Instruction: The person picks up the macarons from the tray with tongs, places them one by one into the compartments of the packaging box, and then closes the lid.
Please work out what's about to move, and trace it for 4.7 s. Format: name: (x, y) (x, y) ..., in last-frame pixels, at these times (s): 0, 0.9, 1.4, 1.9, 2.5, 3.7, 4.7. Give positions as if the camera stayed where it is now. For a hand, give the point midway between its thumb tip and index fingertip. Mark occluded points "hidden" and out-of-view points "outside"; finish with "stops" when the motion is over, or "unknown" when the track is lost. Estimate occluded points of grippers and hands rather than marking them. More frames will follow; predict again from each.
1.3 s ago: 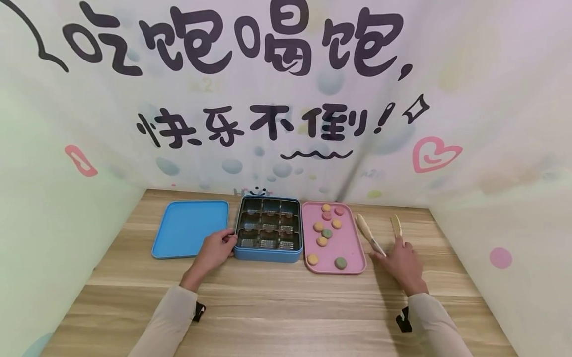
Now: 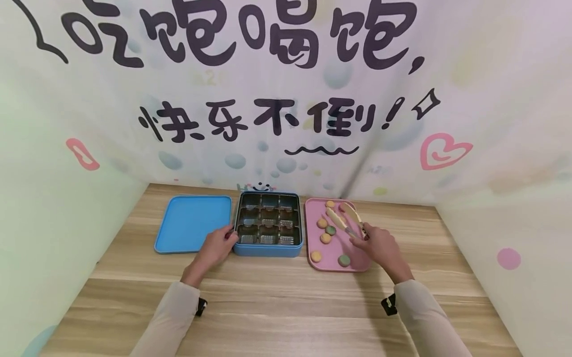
cream-tipped tongs: (350, 224) (344, 222) (329, 214) (307, 212) (308, 213) (341, 220) (328, 216)
pink macaron: (330, 211) (330, 210) (314, 199) (292, 200) (286, 207) stops
yellow macaron: (330, 203) (330, 203) (330, 203) (330, 203) (330, 203) (329, 204) (313, 199)
right hand: (355, 237) (349, 236) (331, 224) (312, 224) (315, 227) (342, 229) (332, 228)

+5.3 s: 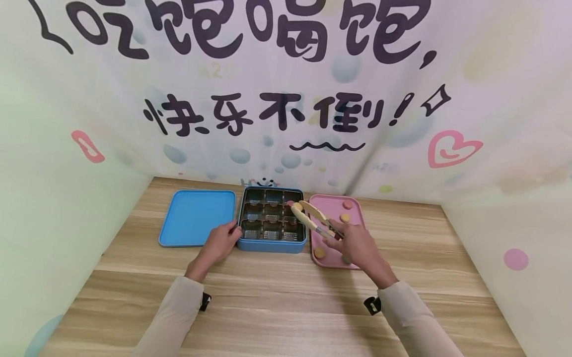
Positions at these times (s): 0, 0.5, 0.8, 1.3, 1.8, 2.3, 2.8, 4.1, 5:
cream-tipped tongs: (316, 221) (315, 223) (319, 222) (334, 223) (339, 227) (339, 226) (334, 222) (312, 236) (331, 226)
yellow macaron: (297, 207) (290, 219) stops
yellow macaron: (325, 220) (325, 220) (325, 220) (325, 220) (325, 220) (325, 217) (318, 208) (289, 226) (291, 237)
right hand: (325, 230) (322, 232) (326, 232) (340, 231) (346, 242) (346, 241) (338, 230) (324, 244) (340, 233)

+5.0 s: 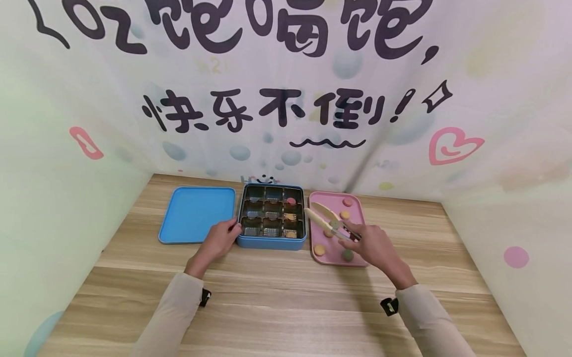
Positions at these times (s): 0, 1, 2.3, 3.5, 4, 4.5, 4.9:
cream-tipped tongs: (331, 223) (359, 229) (316, 227) (300, 231) (323, 224) (351, 231) (354, 233)
yellow macaron: (345, 214) (345, 214) (294, 213) (273, 233) stops
right hand: (340, 231) (367, 244) (327, 237) (309, 240) (332, 234) (358, 239) (363, 242)

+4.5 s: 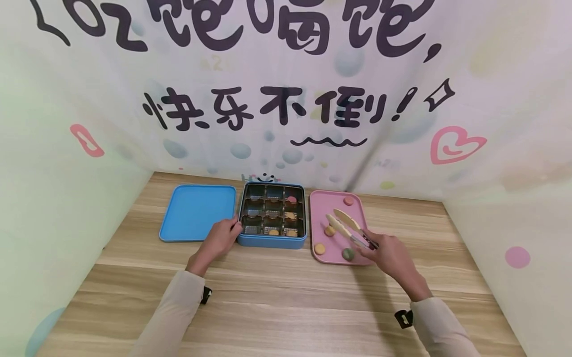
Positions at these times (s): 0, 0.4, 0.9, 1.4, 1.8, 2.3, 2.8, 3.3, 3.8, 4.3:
cream-tipped tongs: (351, 230) (354, 232) (355, 232) (352, 229) (342, 220) (303, 218) (295, 221) (294, 221) (298, 219) (322, 220)
green macaron: (335, 223) (335, 223) (337, 219) (335, 215) (324, 204) (286, 204) (277, 208) (272, 213) stops
right hand: (359, 238) (364, 241) (364, 241) (362, 238) (350, 230) (314, 228) (304, 229) (304, 229) (307, 228) (331, 230)

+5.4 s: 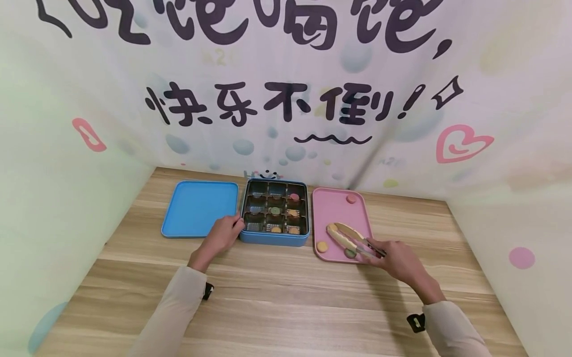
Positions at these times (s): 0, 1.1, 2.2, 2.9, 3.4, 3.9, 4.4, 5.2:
cream-tipped tongs: (354, 241) (330, 211) (296, 203) (316, 200) (353, 204) (362, 213) (362, 213) (343, 204)
yellow macaron: (333, 228) (310, 196) (280, 191) (278, 197) stops
pink macaron: (351, 198) (351, 198) (351, 198) (351, 198) (351, 198) (351, 198) (352, 199) (332, 187)
right hand: (363, 249) (338, 221) (304, 211) (323, 208) (356, 214) (365, 222) (364, 222) (346, 214)

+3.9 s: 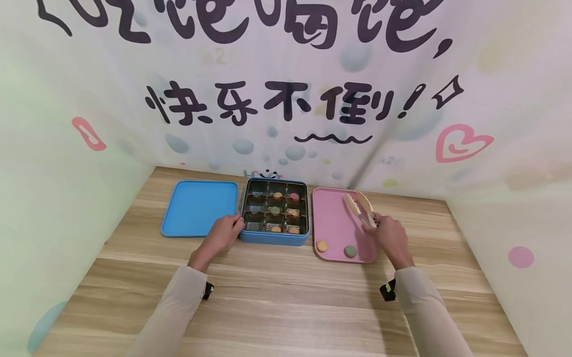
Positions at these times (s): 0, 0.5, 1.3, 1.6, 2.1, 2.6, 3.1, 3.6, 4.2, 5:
cream-tipped tongs: (362, 212) (362, 213) (343, 203) (328, 198) (297, 196) (280, 201) (282, 200) (328, 214) (353, 248) (353, 234)
pink macaron: (352, 197) (352, 198) (332, 187) (315, 181) (283, 180) (266, 186) (259, 195) stops
yellow macaron: (322, 246) (322, 246) (322, 246) (322, 246) (322, 246) (322, 246) (322, 246) (322, 246) (322, 246) (325, 221)
right hand: (365, 221) (364, 221) (346, 214) (331, 211) (304, 209) (286, 211) (289, 208) (336, 224) (366, 252) (364, 240)

